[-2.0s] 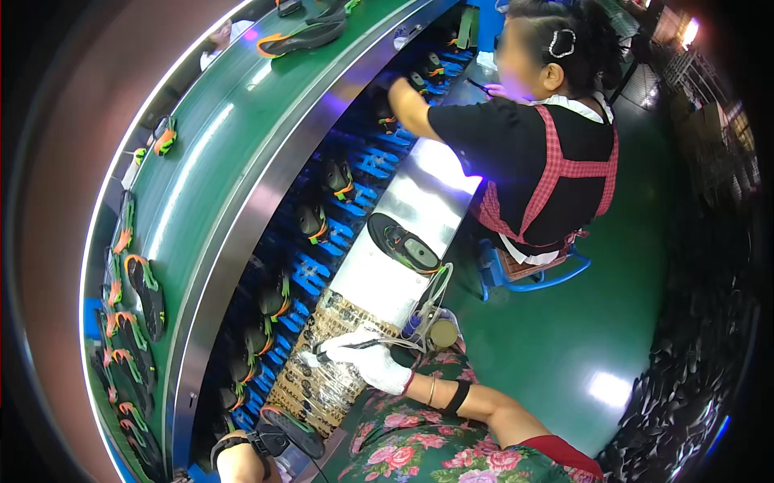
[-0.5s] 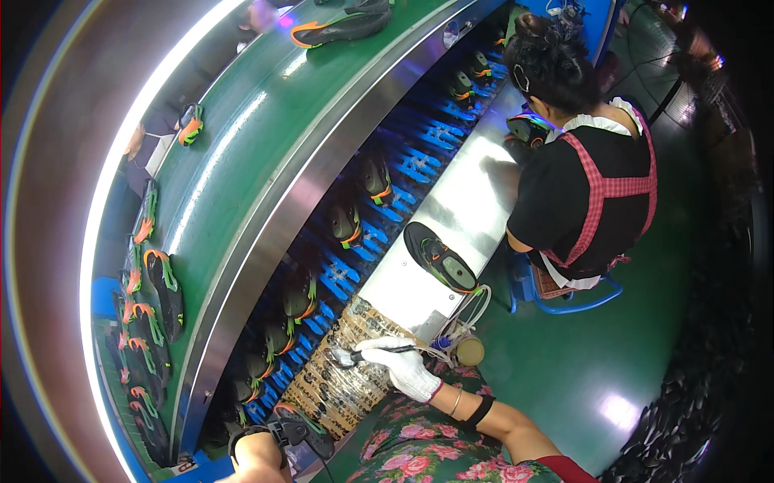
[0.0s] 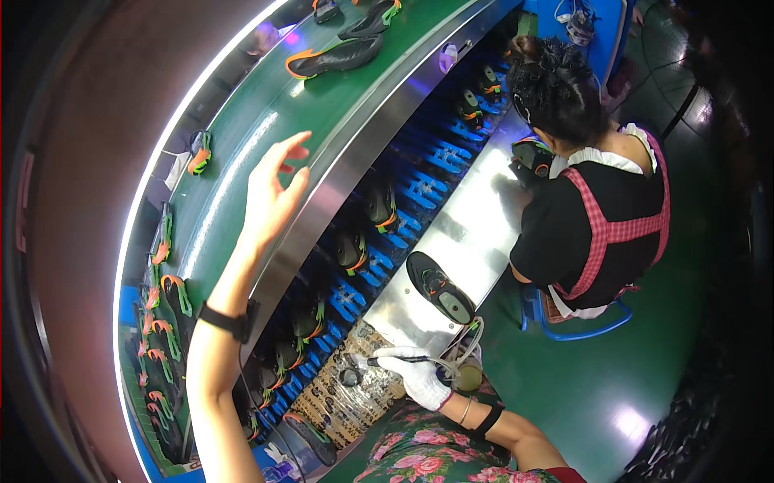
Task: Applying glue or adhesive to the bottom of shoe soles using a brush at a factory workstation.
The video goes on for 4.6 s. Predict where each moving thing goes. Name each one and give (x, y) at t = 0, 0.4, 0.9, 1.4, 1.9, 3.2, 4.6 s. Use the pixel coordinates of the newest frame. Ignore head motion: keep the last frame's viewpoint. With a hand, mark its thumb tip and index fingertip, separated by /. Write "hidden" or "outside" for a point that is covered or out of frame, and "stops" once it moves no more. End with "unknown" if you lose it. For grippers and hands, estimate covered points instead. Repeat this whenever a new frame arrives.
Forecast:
glue brush with tube: (389, 360) (400, 347) (404, 344) (406, 344) (397, 349) (381, 365) (300, 386)
black sole with orange heel: (335, 58) (335, 58) (326, 59) (307, 66) (278, 104) (227, 364) (328, 388)
black sole with orange heel: (373, 21) (373, 21) (373, 21) (373, 21) (332, 84) (265, 176) (265, 176)
left hand: (304, 171)/(307, 133) (369, 93)/(358, 58) (362, 56)/(362, 51) (346, 60)/(340, 45) (306, 133)/(294, 123) (205, 416)/(197, 414) (290, 392)/(328, 365)
right hand: (383, 363)/(378, 357) (396, 350)/(393, 343) (398, 346)/(394, 340) (397, 347)/(393, 341) (388, 354)/(385, 346) (382, 365)/(379, 355) (314, 395)/(304, 382)

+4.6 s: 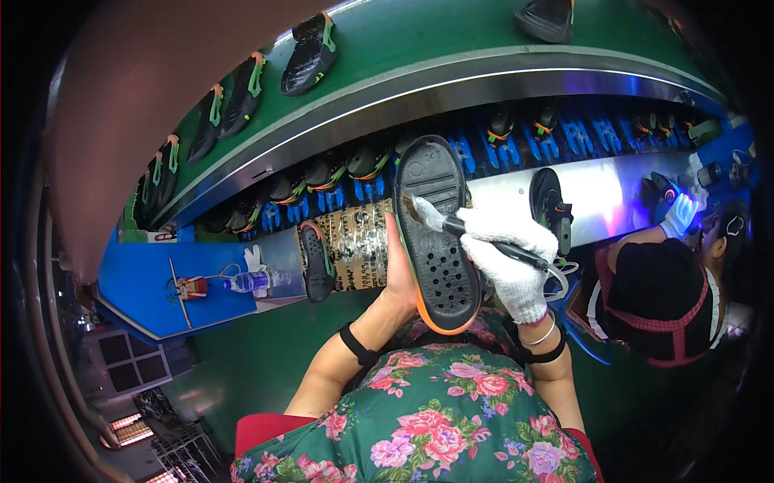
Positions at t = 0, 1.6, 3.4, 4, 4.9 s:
glue brush with tube: (457, 226) (444, 195) (418, 267) (423, 277) (435, 277)
black sole with orange heel: (437, 235) (422, 217) (386, 195) (379, 197) (384, 183)
left hand: (377, 213)/(450, 212) (381, 215)/(431, 214) (321, 203)/(420, 196) (316, 202)/(412, 195) (320, 183)/(418, 190)
right hand: (467, 245)/(468, 225) (459, 245)/(453, 220) (434, 300)/(427, 286) (438, 305)/(432, 294) (444, 299)/(445, 290)

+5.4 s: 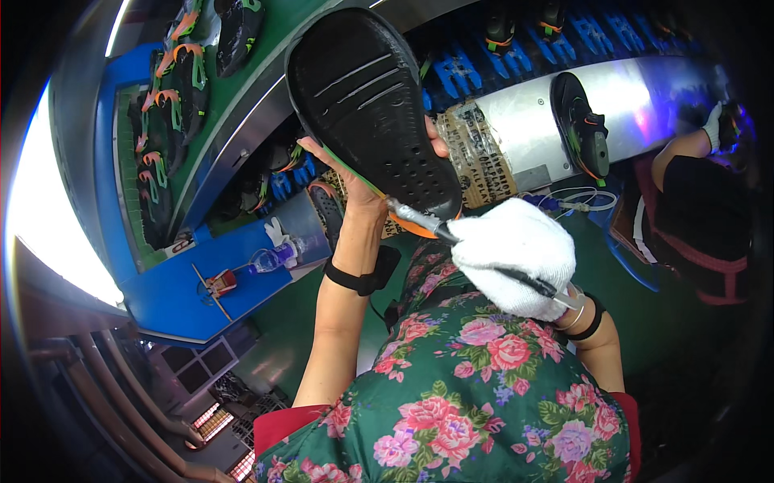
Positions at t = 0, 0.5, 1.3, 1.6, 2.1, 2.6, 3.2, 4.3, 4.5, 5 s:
glue brush with tube: (445, 231) (454, 233) (449, 262) (474, 191) (469, 199) (464, 121) (445, 176) (457, 204) (443, 255) (457, 216)
black sole with orange heel: (373, 123) (397, 135) (456, 169) (437, 180) (432, 167) (454, 170) (438, 152) (372, 129) (381, 133) (431, 124)
left hand: (287, 154)/(410, 96) (297, 139)/(429, 107) (396, 115)/(472, 143) (409, 161)/(447, 154) (377, 183)/(432, 160) (407, 177)/(472, 162) (396, 165)/(462, 146) (334, 145)/(412, 88) (334, 149)/(411, 92) (368, 138)/(458, 105)
right hand: (466, 262)/(459, 253) (477, 266)/(468, 254) (474, 281)/(462, 275) (488, 210)/(485, 194) (483, 224)/(481, 212) (490, 200)/(463, 165) (478, 216)/(463, 192) (473, 242)/(468, 233) (467, 265)/(461, 258) (479, 253)/(468, 242)

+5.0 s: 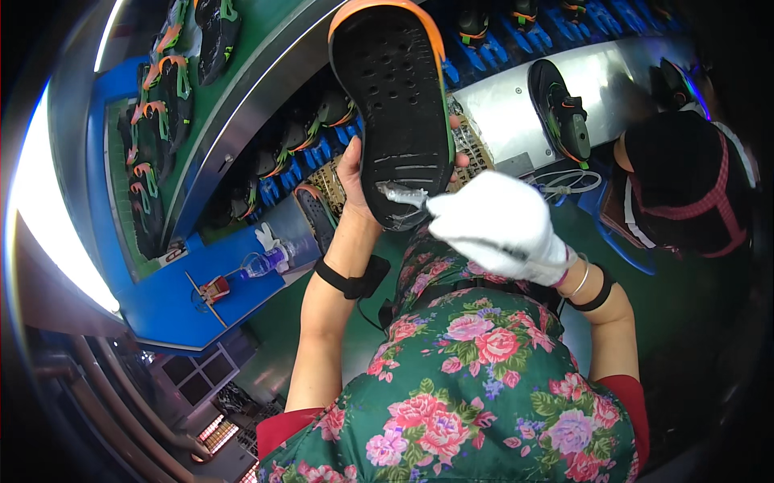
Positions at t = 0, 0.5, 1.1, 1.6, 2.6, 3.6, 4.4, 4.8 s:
glue brush with tube: (428, 203) (430, 228) (488, 126) (549, 170) (518, 167) (476, 195) (503, 100) (494, 128)
black sole with orange heel: (397, 115) (457, 125) (441, 146) (357, 104) outside stops
black sole with orange heel: hidden hidden hidden outside hidden (455, 215) (472, 171) (466, 173)
left hand: (339, 134)/(427, 96) (386, 136)/(433, 121) (398, 142)/(458, 144) (270, 159)/(385, 90) outside (410, 138)/(447, 148) (387, 153)/(463, 129) (392, 159)/(460, 129)
right hand: (454, 238)/(440, 227) (451, 265)/(433, 254) (491, 150)/(485, 131) (552, 188)/(556, 177) (522, 178)/(519, 159) (486, 210)/(489, 184) (511, 171)/(508, 137) (494, 211)/(481, 177)

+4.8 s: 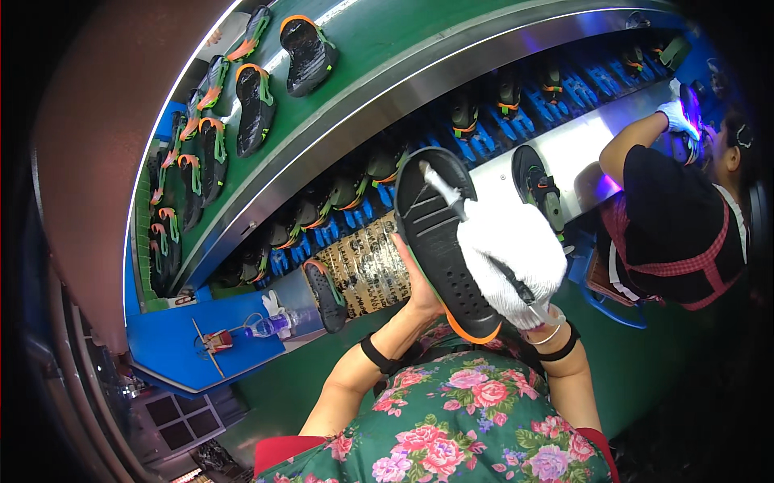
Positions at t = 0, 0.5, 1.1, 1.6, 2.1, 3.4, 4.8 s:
glue brush with tube: (460, 205) (425, 235) (438, 251) (428, 283) (433, 281) (447, 291) (430, 301)
black sole with orange heel: (445, 245) (425, 226) (420, 230) (403, 227) (397, 217) (390, 213) (444, 235)
left hand: (389, 236)/(446, 211) (382, 229)/(428, 203) (363, 228)/(439, 220) (345, 225)/(432, 215) (326, 223)/(415, 197) (358, 222)/(419, 218) (406, 192)/(461, 217)
right hand: (463, 270)/(448, 242) (447, 275)/(434, 255) (451, 285)/(438, 273) (449, 307)/(440, 295) (451, 306)/(443, 296) (463, 309)/(460, 297) (451, 324)/(434, 317)

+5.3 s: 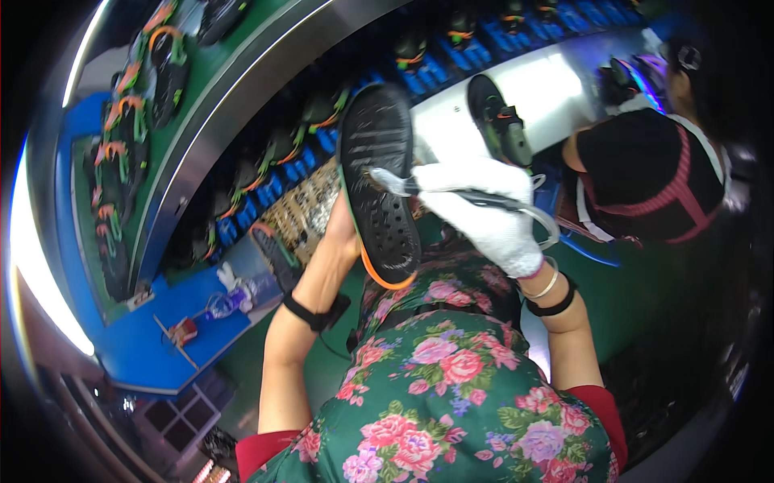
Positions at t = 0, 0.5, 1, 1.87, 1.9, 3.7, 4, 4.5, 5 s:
glue brush with tube: (417, 187) (411, 218) (415, 155) (390, 196) (386, 204) (391, 222) (386, 278) (389, 239) (411, 224)
black sole with orange heel: (379, 187) (371, 187) (391, 196) (373, 170) (368, 169) (352, 129) (368, 140) (408, 141) (396, 152)
left hand: (354, 162)/(396, 159) (319, 197)/(371, 183) (352, 199)/(417, 181) (336, 182)/(411, 146) (329, 182)/(406, 145) (285, 146)/(383, 110) (302, 147)/(398, 123) (338, 139)/(387, 133) (349, 150)/(409, 155)
right hand: (433, 202)/(427, 181) (425, 240)/(423, 224) (437, 218)/(418, 195) (421, 232)/(414, 222) (421, 232)/(414, 220) (410, 258)/(403, 246) (412, 294)/(400, 285) (413, 276)/(400, 269) (426, 234)/(423, 220)

